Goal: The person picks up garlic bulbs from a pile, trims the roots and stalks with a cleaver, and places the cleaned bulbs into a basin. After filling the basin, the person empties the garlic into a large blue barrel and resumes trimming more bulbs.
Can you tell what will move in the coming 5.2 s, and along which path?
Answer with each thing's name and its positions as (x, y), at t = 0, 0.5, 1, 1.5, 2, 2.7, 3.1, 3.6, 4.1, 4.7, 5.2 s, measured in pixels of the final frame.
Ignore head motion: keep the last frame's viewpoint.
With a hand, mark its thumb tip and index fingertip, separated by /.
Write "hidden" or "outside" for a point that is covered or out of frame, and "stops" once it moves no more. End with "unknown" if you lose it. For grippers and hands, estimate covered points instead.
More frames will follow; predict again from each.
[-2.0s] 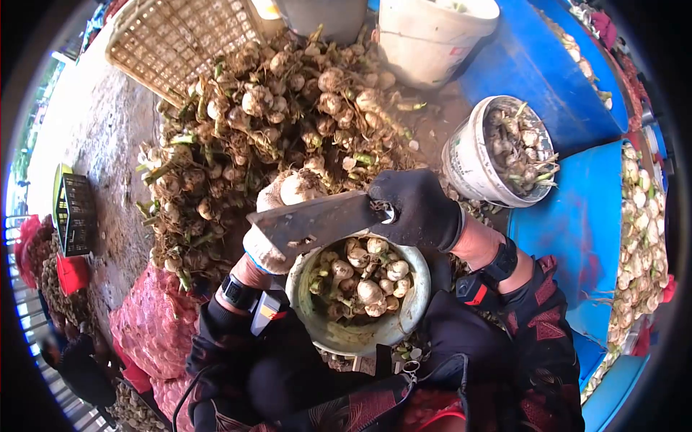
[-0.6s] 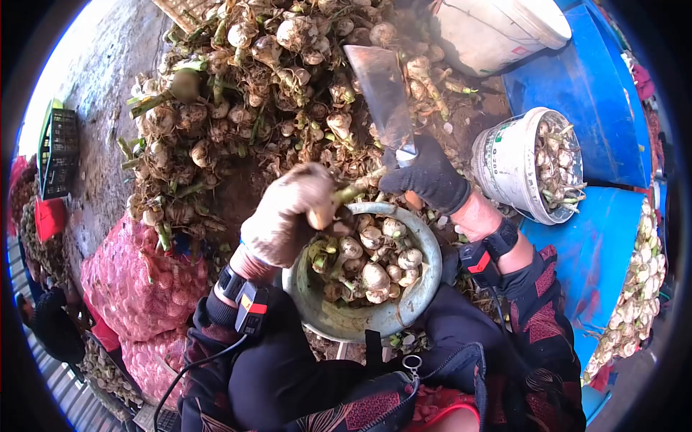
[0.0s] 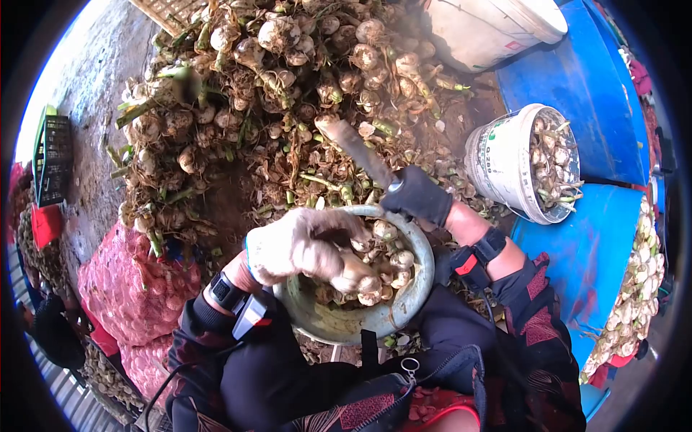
steel cleaver: (362, 157) (383, 126) (375, 123) (343, 165) (331, 179) (364, 163) (369, 129) (388, 115) (387, 156) (386, 139) (354, 177)
garlic bulb with stalk: (351, 273) (367, 275) (367, 275) (367, 275) (367, 275) hidden hidden hidden hidden hidden hidden
garlic bulb with stalk: hidden hidden (285, 177) (323, 156) (324, 161) (340, 222) (307, 148) (319, 196) (373, 248) stops
garlic bulb with stalk: hidden hidden hidden hidden hidden hidden hidden hidden hidden (332, 140) (348, 155)
left hand: (331, 237)/(342, 217) (292, 133)/(290, 136) (299, 187)/(281, 164) (315, 172)/(316, 160) (327, 202)/(337, 192) (352, 223)/(355, 194) (276, 144)/(314, 134) (337, 213)/(342, 198) (356, 201)/(346, 174) (338, 138)/(324, 123) (344, 196)/(352, 170)
right hand: (383, 206)/(390, 203) (385, 173)/(393, 170) (384, 173)/(389, 166) (371, 184)/(377, 174) (372, 189)/(377, 177) (393, 181)/(394, 174) (362, 204)/(371, 188) (392, 170)/(400, 161) (400, 200)/(411, 192) (408, 175)/(412, 166) (396, 179)/(401, 174)

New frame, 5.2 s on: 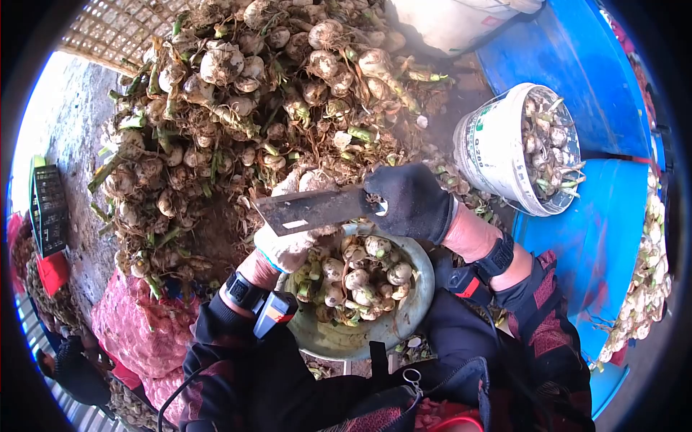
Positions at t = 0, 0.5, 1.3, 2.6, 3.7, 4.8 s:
steel cleaver: (322, 208) (367, 168) (328, 230) (338, 197) (326, 169) (382, 135)
garlic bulb with stalk: (315, 184) (305, 254) (324, 209) (294, 234) (296, 225) hidden
left hand: (317, 229)/(322, 199) (323, 294)/(331, 223) (317, 221)/(330, 193) (294, 218)/(297, 206) (301, 220)/(290, 209) (272, 197)/(270, 193)
right hand: (369, 204)/(374, 197) (397, 194)/(400, 183) (374, 222)/(376, 212) (365, 241)/(371, 232) (352, 220)/(355, 200) (394, 181)/(401, 176)

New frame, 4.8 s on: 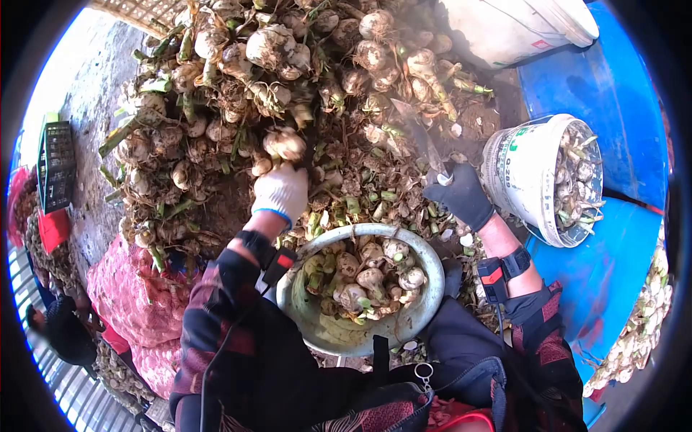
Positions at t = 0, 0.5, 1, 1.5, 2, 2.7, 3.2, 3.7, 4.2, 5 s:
steel cleaver: (422, 140) (415, 141) (355, 200) (333, 242) (397, 153) (420, 138) (392, 163) (394, 153) (343, 230) (404, 149)
garlic bulb with stalk: (284, 145) (277, 168) (295, 172) (324, 197) (302, 175) (307, 215) (347, 254) stops
garlic bulb with stalk: hidden hidden hidden hidden hidden (307, 171) (299, 156) (320, 156) (336, 192) (306, 177)
left hand: (296, 184)/(294, 179) (274, 188)/(268, 164) (300, 176)/(291, 152) (327, 252)/(325, 210) (267, 200)/(320, 176) (304, 213)/(316, 206) (295, 179)/(307, 148) (323, 157)/(330, 142) (317, 240)/(335, 234) (254, 172)/(321, 163)
right hand: (427, 189)/(434, 184) (421, 197)/(427, 195) (390, 224)/(395, 208) (381, 237)/(385, 223) (395, 217)/(410, 204) (393, 223)/(404, 208) (398, 220)/(404, 219) (402, 216)/(411, 209) (393, 245)/(392, 217) (377, 239)/(386, 223)

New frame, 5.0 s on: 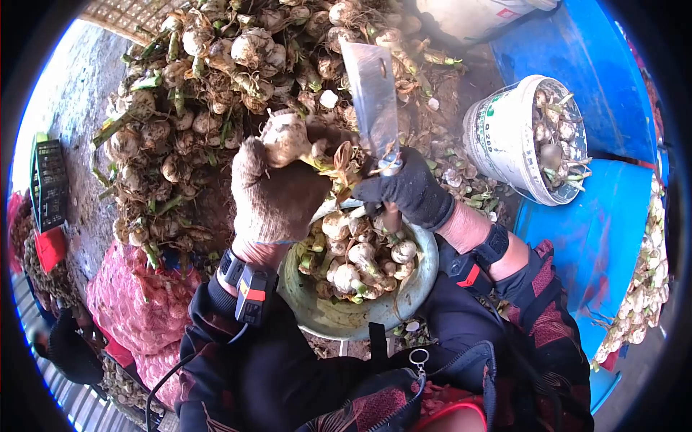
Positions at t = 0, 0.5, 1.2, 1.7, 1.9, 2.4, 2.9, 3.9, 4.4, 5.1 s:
steel cleaver: (375, 108) (381, 114) (355, 145) (366, 141) (364, 142) (357, 148) (287, 213) (362, 102) (318, 139) (344, 152)
garlic bulb with stalk: (284, 137) (305, 204) hidden hidden hidden hidden hidden hidden hidden hidden
garlic bulb with stalk: hidden hidden hidden (242, 214) (242, 214) (243, 206) (261, 191) (276, 195) (294, 204) hidden
left hand: (236, 134)/(297, 122) (312, 195)/(309, 185) (250, 164)/(256, 147) (217, 210)/(199, 197) (230, 227)/(222, 211) (251, 215)/(230, 199) (270, 228)/(264, 181) (321, 196)/(303, 185) (307, 206)/(311, 197) (261, 201)/(259, 189)
right hand: (358, 194)/(367, 182) (372, 186)/(384, 180) (371, 202)/(378, 180) (379, 196)/(391, 177) (377, 195)/(387, 180) (372, 201)/(378, 184) (337, 210)/(342, 200) (346, 187)/(369, 177) (335, 203)/(354, 187) (365, 201)/(378, 194)

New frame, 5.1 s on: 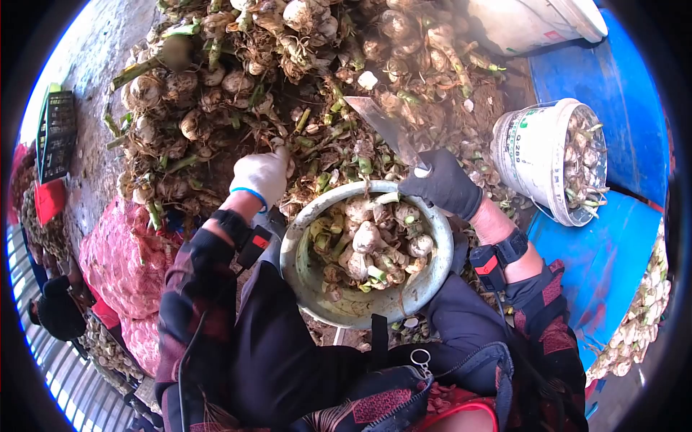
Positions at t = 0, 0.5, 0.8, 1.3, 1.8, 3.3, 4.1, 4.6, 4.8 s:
steel cleaver: (387, 133) (335, 188) (374, 152) (398, 106) (371, 173) (442, 128) (398, 119) (381, 121) (387, 118)
garlic bulb with stalk: (284, 164) (336, 161) (367, 220) (317, 135) (323, 163) hidden hidden hidden hidden
bunch of garlic bulbs with green stalks: hidden hidden hidden hidden hidden hidden (177, 119) (277, 150) (314, 158)
left hand: (283, 171)/(283, 159) (328, 205)/(333, 172) (348, 226)/(360, 202) (335, 144)/(347, 133) (355, 179)/(345, 161) (284, 162)/(261, 126) (155, 149)/(146, 121) (224, 185)/(205, 159) (145, 176)/(124, 172)
right hand: (401, 187)/(414, 182) (380, 201)/(386, 183) (403, 174)/(408, 167) (382, 183)/(391, 174) (383, 204)/(390, 195) (433, 189)/(435, 188) (398, 180)/(404, 180) (384, 183)/(390, 184) (386, 181)/(394, 183)

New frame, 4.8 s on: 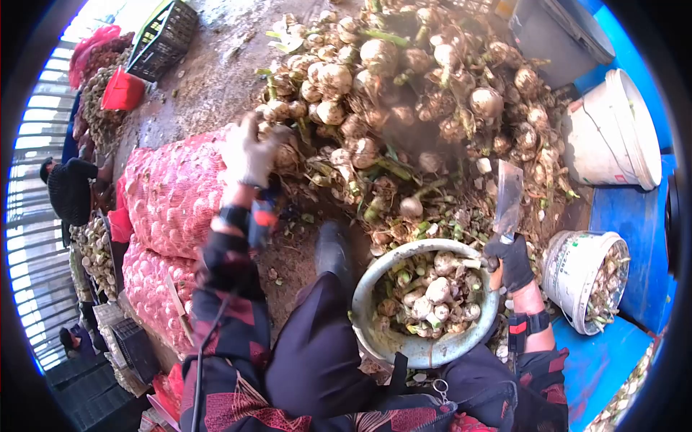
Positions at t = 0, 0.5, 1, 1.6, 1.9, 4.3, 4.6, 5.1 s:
steel cleaver: (508, 203) (512, 209) (504, 209) (510, 207) (507, 213) (476, 230) (514, 193) (521, 194)
garlic bulb with stalk: hidden (310, 182) (362, 221) (380, 211) stops
garlic bulb with thick green stalk: hidden hidden hidden hidden hidden (464, 250) (484, 241) (490, 233)
left hand: (290, 135)/(268, 117) (310, 162)/(299, 152) (358, 196)/(369, 169) (319, 168)/(311, 156) (307, 185)/(309, 179) (442, 286)/(467, 244) (481, 264)/(491, 236) (488, 226)/(491, 222)
right hand: (490, 246)/(493, 250) (492, 253)/(496, 255) (489, 253)/(492, 256) (492, 252)/(495, 253) (491, 257)/(494, 258) (499, 253)/(505, 247) (498, 250)/(505, 243) (507, 238)/(500, 239)

